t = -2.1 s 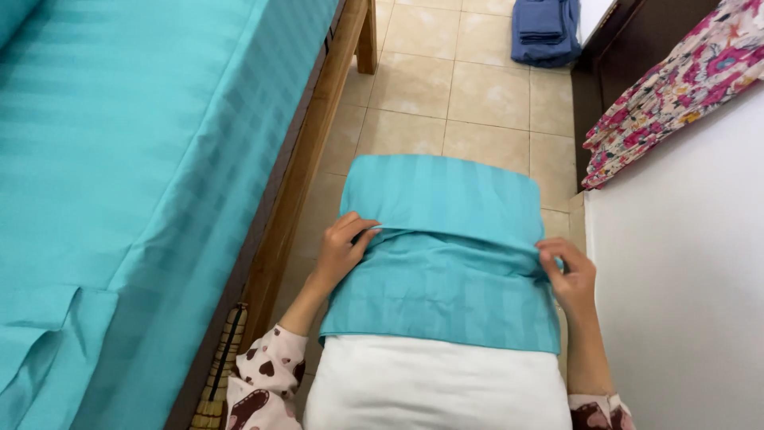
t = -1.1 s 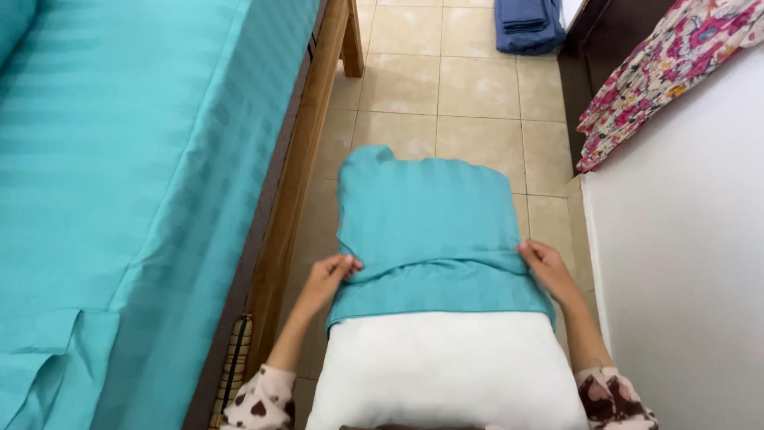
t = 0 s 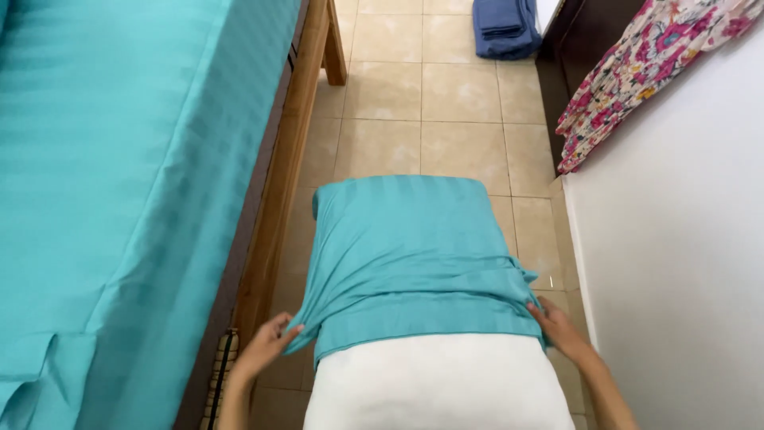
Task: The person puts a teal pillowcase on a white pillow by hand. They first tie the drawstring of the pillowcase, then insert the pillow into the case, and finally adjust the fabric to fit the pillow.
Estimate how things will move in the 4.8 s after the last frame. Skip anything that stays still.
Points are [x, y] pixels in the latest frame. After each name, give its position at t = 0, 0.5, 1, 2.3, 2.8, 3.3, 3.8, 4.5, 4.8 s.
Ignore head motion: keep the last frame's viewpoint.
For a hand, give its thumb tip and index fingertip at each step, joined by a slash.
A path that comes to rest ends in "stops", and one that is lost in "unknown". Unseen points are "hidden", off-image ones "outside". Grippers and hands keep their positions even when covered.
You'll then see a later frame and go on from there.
teal striped pillowcase: [412, 260] [416, 244] [418, 246] [412, 228] [412, 223] [415, 239] [399, 254] [416, 238] [408, 234]
white pillow: [436, 380] [432, 361] [429, 391] [434, 354] [430, 361] [431, 361] [424, 389] [434, 367] [428, 358]
left hand: [301, 328]/[299, 334] [334, 218]/[331, 216] [326, 258]/[321, 267] [313, 252]/[309, 268] [299, 295]/[298, 304] [375, 250]/[371, 238] [355, 284]/[346, 286] [326, 291]/[304, 265] [342, 309]/[332, 284]
right hand: [529, 306]/[537, 297] [501, 216]/[501, 215] [511, 253]/[511, 255] [519, 229]/[523, 233] [537, 295]/[537, 290] [485, 247]/[484, 241] [467, 299]/[474, 298] [520, 277]/[526, 251] [507, 307]/[507, 283]

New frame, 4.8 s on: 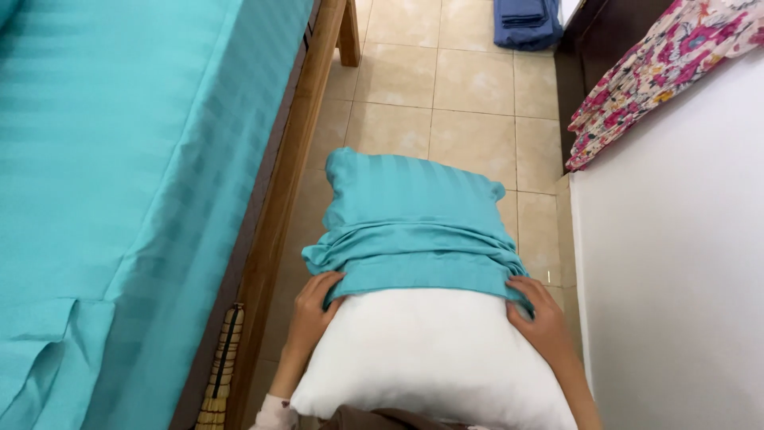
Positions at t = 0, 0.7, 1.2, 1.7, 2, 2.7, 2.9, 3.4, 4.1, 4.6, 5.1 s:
teal striped pillowcase: [415, 227] [422, 202] [433, 204] [409, 184] [429, 209] [436, 180] [434, 166] [567, 144] [469, 208] [431, 231] [425, 226]
white pillow: [427, 349] [432, 292] [449, 133] [441, 132] [438, 151] [452, 149] [427, 137] hidden hidden hidden [435, 259]
left hand: [346, 296]/[338, 270] [334, 247]/[338, 249] [323, 128]/[329, 134] [330, 109]/[342, 113] [329, 105]/[334, 110] [319, 100]/[321, 104] [305, 99]/[306, 104] [368, 151]/[378, 136] [427, 203]/[425, 200] [418, 275]/[420, 283] [448, 266]/[439, 261]
right hand: [508, 305]/[510, 282] [514, 269]/[524, 259] [539, 125]/[541, 129] [542, 102]/[549, 107] [529, 115]/[543, 109] [576, 85]/[571, 93] [585, 106]/[584, 110] outside [487, 143]/[504, 104] [436, 273]/[433, 249] [456, 217]/[458, 223]

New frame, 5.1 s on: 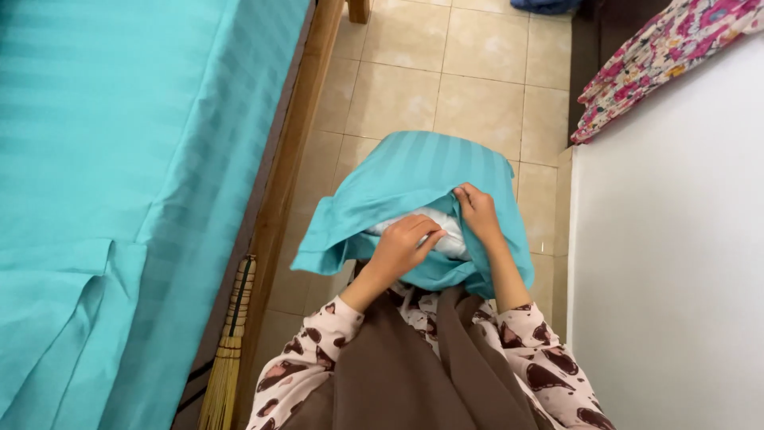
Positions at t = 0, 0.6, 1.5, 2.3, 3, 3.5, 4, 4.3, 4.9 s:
teal striped pillowcase: [424, 197] [431, 192] [424, 173] [435, 195] [438, 200] [454, 203] [440, 210] [446, 210] [426, 198]
white pillow: [432, 229] [420, 216] [439, 197] [429, 225] [481, 245] [485, 233] [452, 218] [434, 209] hidden
left hand: [444, 236]/[435, 231] [436, 279]/[428, 269] [370, 242]/[362, 229] [399, 225]/[389, 217] [457, 247]/[481, 234] [442, 240]/[463, 243] [429, 215]/[427, 224] [433, 225]/[436, 209] [394, 189]/[398, 173]
right hand: [455, 190]/[457, 196] [453, 203]/[459, 196] [380, 213]/[370, 186] [442, 258]/[449, 245] [501, 272]/[509, 256] [527, 242]/[540, 234] [508, 231]/[513, 214] [527, 188]/[523, 183] [491, 232]/[477, 205]

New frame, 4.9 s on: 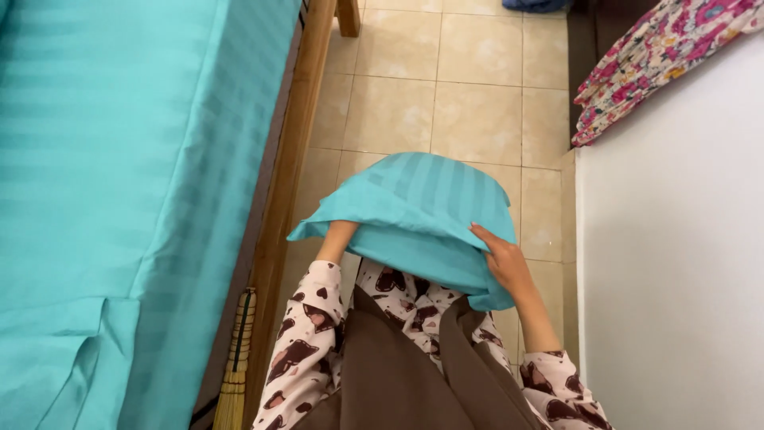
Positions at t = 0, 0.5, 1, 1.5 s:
teal striped pillowcase: [420, 221] [419, 217] [416, 229] [414, 205]
left hand: [387, 213]/[390, 197] [372, 214]/[368, 204] [377, 242]/[394, 228] [393, 268]/[411, 246]
right hand: [488, 251]/[472, 226] [464, 272]/[452, 248] [466, 273]/[457, 262] [475, 167]/[497, 166]

